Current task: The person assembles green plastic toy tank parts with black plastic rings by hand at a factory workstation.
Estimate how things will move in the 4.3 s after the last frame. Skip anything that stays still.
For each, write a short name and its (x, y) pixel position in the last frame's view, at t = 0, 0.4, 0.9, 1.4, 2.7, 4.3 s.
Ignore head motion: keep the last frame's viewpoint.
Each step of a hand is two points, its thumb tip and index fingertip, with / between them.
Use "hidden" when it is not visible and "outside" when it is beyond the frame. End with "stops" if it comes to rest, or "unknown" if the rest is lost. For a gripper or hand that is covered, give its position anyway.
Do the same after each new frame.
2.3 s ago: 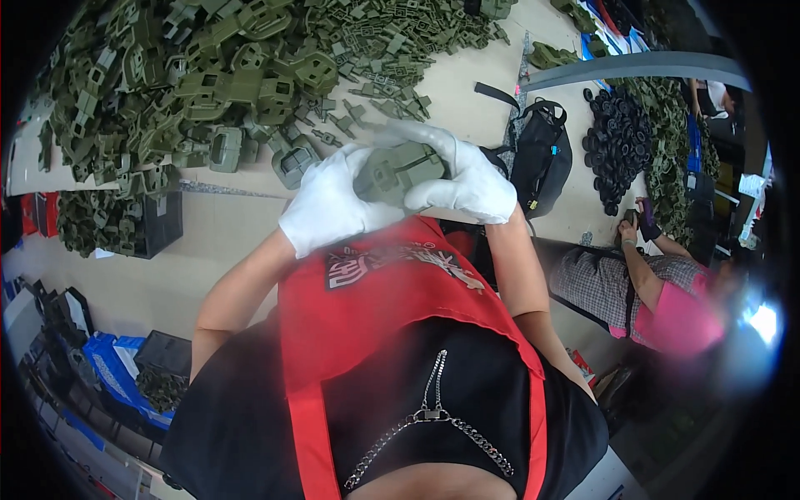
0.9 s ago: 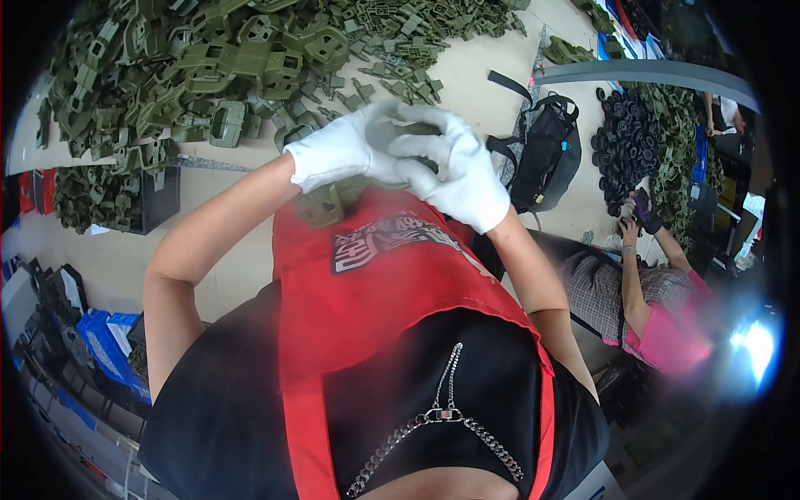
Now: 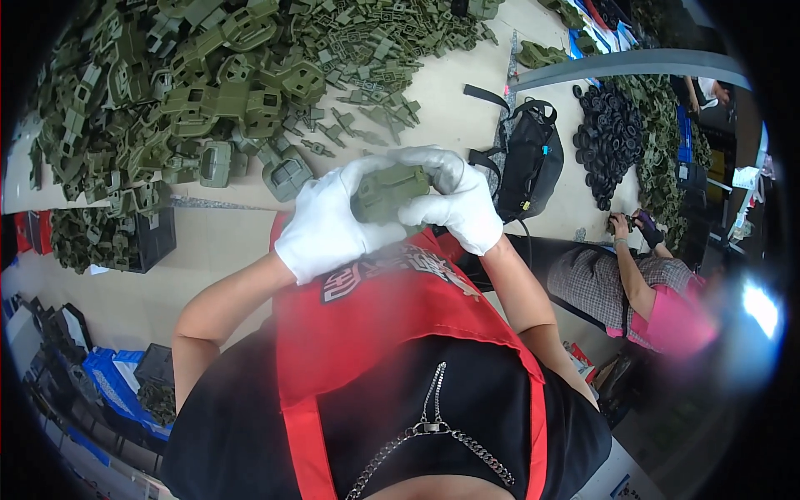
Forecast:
green toy vehicle body shell: (391, 194) (385, 199) (383, 207) (378, 204) (357, 205) (359, 139)
left hand: (403, 229)/(385, 163) (393, 239)/(386, 168) (389, 251)/(382, 174) (382, 248)/(391, 174) (372, 189)/(372, 156) (377, 132)/(377, 118)
right hand: (405, 216)/(401, 159) (400, 230)/(400, 175) (397, 238)/(405, 193) (391, 229)/(405, 191) (407, 154)/(399, 139) (448, 126)/(446, 131)

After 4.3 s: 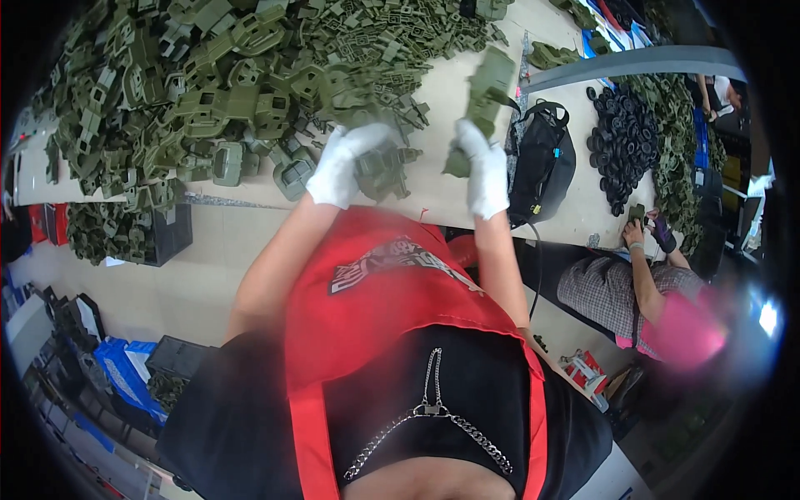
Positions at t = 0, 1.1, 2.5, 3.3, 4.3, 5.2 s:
green toy vehicle body shell: (366, 140) (368, 147) (387, 103) (371, 209) (368, 208) (390, 158)
green toy vehicle chassis plate: (482, 106) (467, 135) hidden hidden hidden hidden
left hand: (383, 133)/(384, 120) (381, 157)/(392, 133) (366, 185)/(370, 153) (393, 228)/(384, 205) (373, 231)/(356, 190) (387, 128)/(392, 129)
right hand: (455, 128)/(454, 133) (407, 172)/(415, 168) (432, 152)/(443, 93) (398, 196)/(392, 168) (373, 220)/(366, 186) (399, 180)/(410, 111)

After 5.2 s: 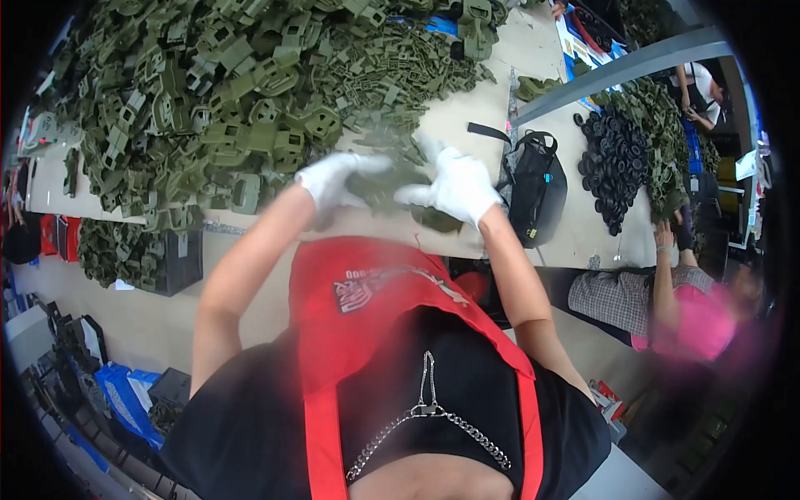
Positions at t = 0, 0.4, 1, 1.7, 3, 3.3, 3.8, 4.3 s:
green toy vehicle body shell: (394, 190) (429, 162) (473, 103) hidden hidden hidden hidden hidden
green toy vehicle body shell: hidden hidden hidden (339, 133) (376, 175) (358, 172) (349, 155) (363, 156)
left hand: (391, 163)/(395, 164) (396, 179)/(389, 94) (384, 148)/(365, 121) (322, 197)/(290, 188) (397, 198)/(346, 149) (363, 202)/(344, 140) (355, 150)/(354, 116) (372, 146)/(364, 121)
right hand: (403, 209)/(411, 147) (423, 201)/(421, 152) (482, 97)/(471, 94) (362, 117)/(366, 111) (392, 209)/(390, 183) (381, 198)/(376, 179) (392, 94)/(402, 86) (392, 128)/(395, 121)

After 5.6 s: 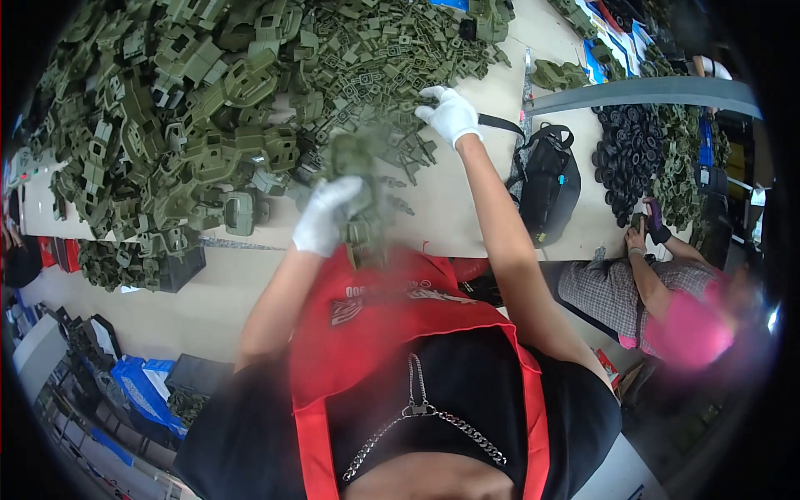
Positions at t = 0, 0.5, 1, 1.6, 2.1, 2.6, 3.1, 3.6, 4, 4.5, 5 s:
green toy vehicle body shell: (359, 197) (359, 206) (319, 185) (315, 205) (313, 207) (294, 198) (302, 189) (346, 190) (371, 175) (389, 176) (358, 146)
green toy vehicle chassis plate: hidden hidden hidden hidden hidden (359, 184) (451, 161) (458, 167) (452, 169) (413, 194) (426, 161)
left hand: (356, 189)/(370, 170) (360, 217)/(368, 193) (326, 192)/(324, 165) (334, 209)/(331, 186) (336, 223)/(338, 194) (303, 195)/(302, 173) (277, 182)/(315, 162) (337, 180)/(353, 165) (337, 170)/(388, 162) (401, 191)/(402, 145) (337, 145)/(379, 91)
right hand: (422, 106)/(428, 89) (426, 110)/(429, 97) (386, 216)/(376, 185) (376, 230)/(380, 217) (366, 245)/(371, 236) (355, 165)/(365, 141) (453, 145)/(461, 134) (416, 211)/(411, 200) (456, 160)/(459, 142) (432, 177)/(434, 150) (429, 202)/(434, 138)

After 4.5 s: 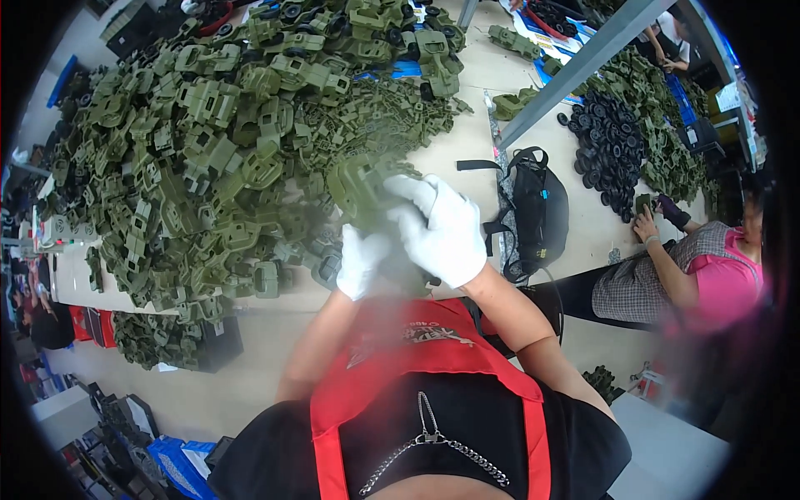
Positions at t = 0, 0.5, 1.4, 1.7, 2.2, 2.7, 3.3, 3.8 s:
green toy vehicle body shell: (372, 219) (339, 195) (373, 199) (354, 208) (338, 217) (354, 232) (374, 228) (331, 202)
green toy vehicle chassis plate: (390, 225) (398, 201) (410, 166) (442, 198) (431, 206) (438, 201) (389, 234) hidden
left hand: (387, 231)/(383, 197) (322, 194)/(346, 154) (394, 181)/(355, 162) (353, 191)/(369, 186) (363, 222)/(363, 203) (340, 212)/(361, 213) (329, 255)/(398, 216) (317, 206)/(332, 172)
right hand: (403, 210)/(396, 187) (397, 223)/(398, 180) (430, 218)/(441, 197) (461, 220)/(470, 208) (389, 243)/(393, 233) (440, 192)/(451, 184) (404, 221)/(390, 196) (387, 259)/(397, 179)

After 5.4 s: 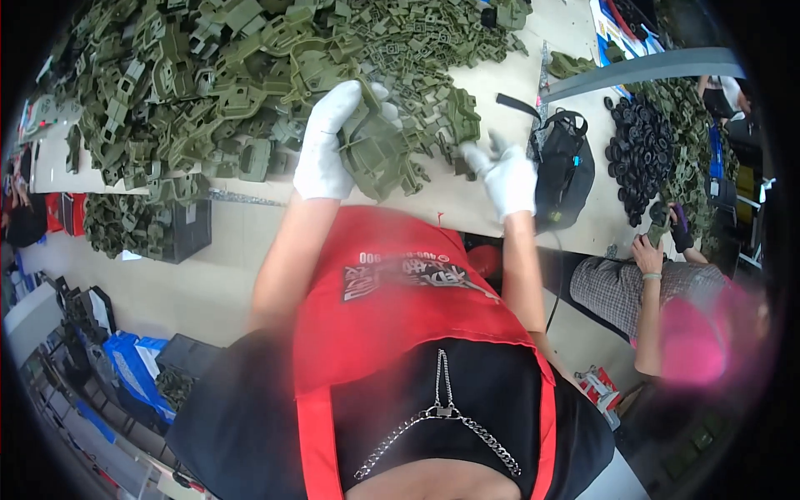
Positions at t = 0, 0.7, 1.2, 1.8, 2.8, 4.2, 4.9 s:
green toy vehicle body shell: (356, 125) (346, 136) (369, 135) (386, 117) (405, 203) (413, 206) (381, 205)
green toy vehicle chassis plate: (460, 125) (460, 125) (470, 129) (407, 125) hidden hidden hidden
left hand: (350, 89)/(376, 92) (385, 155)/(384, 106) (330, 138)/(377, 115) (402, 123)/(395, 80) (407, 240)/(385, 193) (388, 226)/(379, 173) (385, 231)/(375, 184)
right hand: (464, 151)/(484, 143) (416, 175)/(421, 165) (479, 122)/(481, 113) (410, 105)/(407, 76) (420, 225)/(415, 169) (474, 195)/(467, 173) (374, 226)/(373, 184)

